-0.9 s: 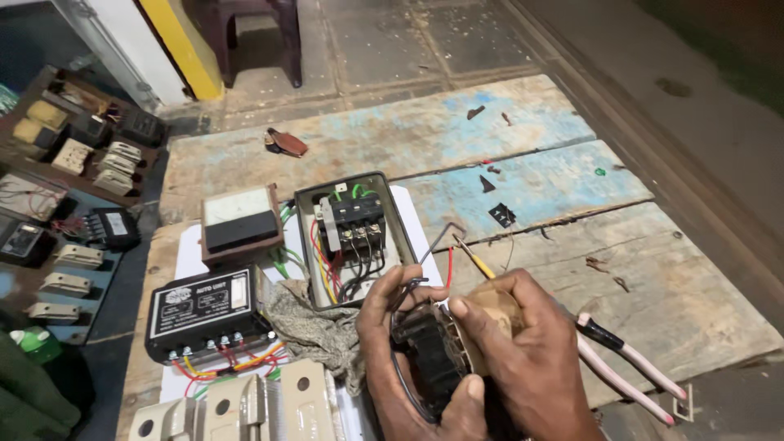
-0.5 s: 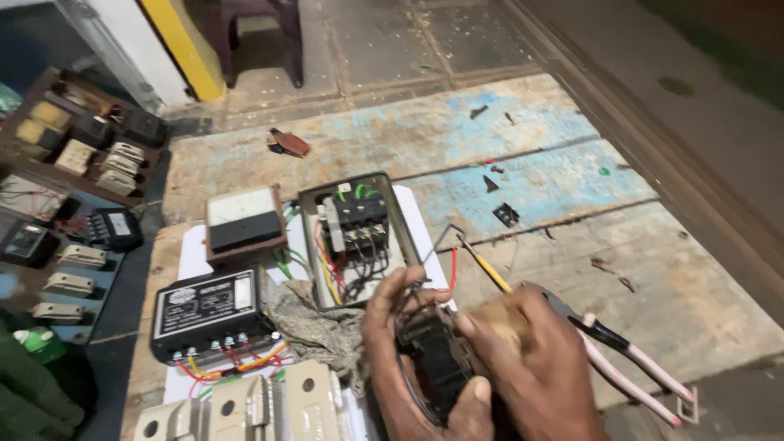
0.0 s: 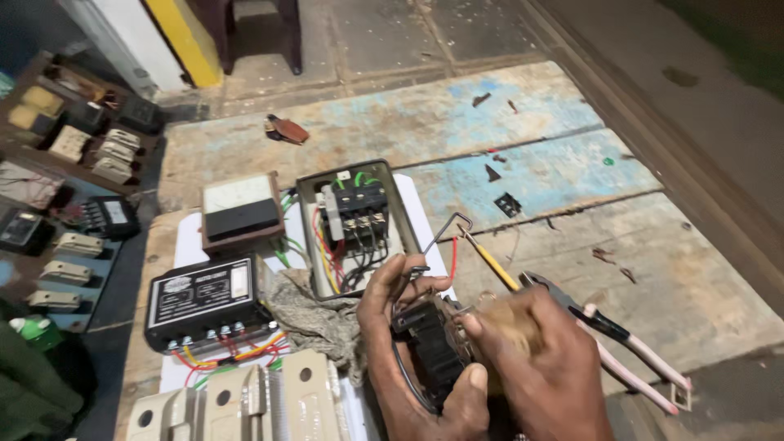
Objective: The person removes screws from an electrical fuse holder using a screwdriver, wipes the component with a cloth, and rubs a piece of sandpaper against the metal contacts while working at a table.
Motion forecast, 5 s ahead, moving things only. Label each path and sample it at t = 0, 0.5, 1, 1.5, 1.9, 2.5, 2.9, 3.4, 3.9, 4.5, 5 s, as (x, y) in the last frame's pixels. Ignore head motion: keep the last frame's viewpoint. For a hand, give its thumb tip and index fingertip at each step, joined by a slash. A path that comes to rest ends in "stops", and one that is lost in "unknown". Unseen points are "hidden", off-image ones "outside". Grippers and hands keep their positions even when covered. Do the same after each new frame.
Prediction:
black electrical relay block with wires: (434, 349) (428, 345) (468, 368) (467, 367) (464, 371) (438, 365) (429, 327) (443, 335) (455, 341) stops
brown folded sandpaper: (508, 328) (543, 362) (521, 344) (518, 343) (523, 362) (524, 358) (526, 366) (522, 342) (534, 365) (530, 356) (532, 366)
left hand: (473, 361)/(390, 262) (472, 349)/(380, 260) (533, 387)/(424, 285) (531, 387)/(422, 287) (531, 393)/(419, 289) (489, 376)/(390, 277) (434, 329)/(398, 259) (434, 311)/(410, 259) (430, 302)/(440, 273) (437, 310)/(444, 280) (426, 307)/(432, 278)
right hand: (478, 322)/(492, 327) (526, 326)/(534, 308) (489, 341)/(495, 330) (486, 350)/(489, 336) (487, 357)/(496, 344) (509, 333)/(514, 327) (500, 357)/(506, 353) (497, 331)/(507, 326) (500, 343)/(512, 341) (501, 342)/(513, 336) (498, 350)/(512, 346)

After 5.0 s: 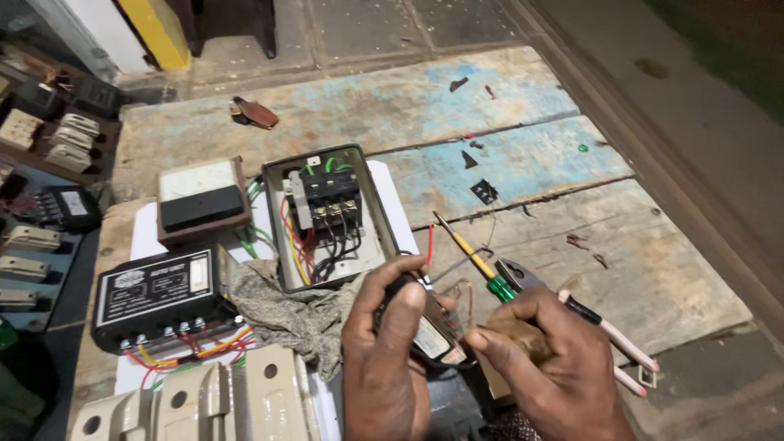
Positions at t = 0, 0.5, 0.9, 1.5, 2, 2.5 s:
brown folded sandpaper: (512, 349) (517, 351) (511, 342) (509, 334) (503, 331) (508, 341)
right hand: (478, 333)/(492, 329) (488, 336)/(500, 332) (483, 332)/(495, 329) (491, 324)/(487, 322) (482, 326)/(477, 319) (483, 332)/(483, 313)

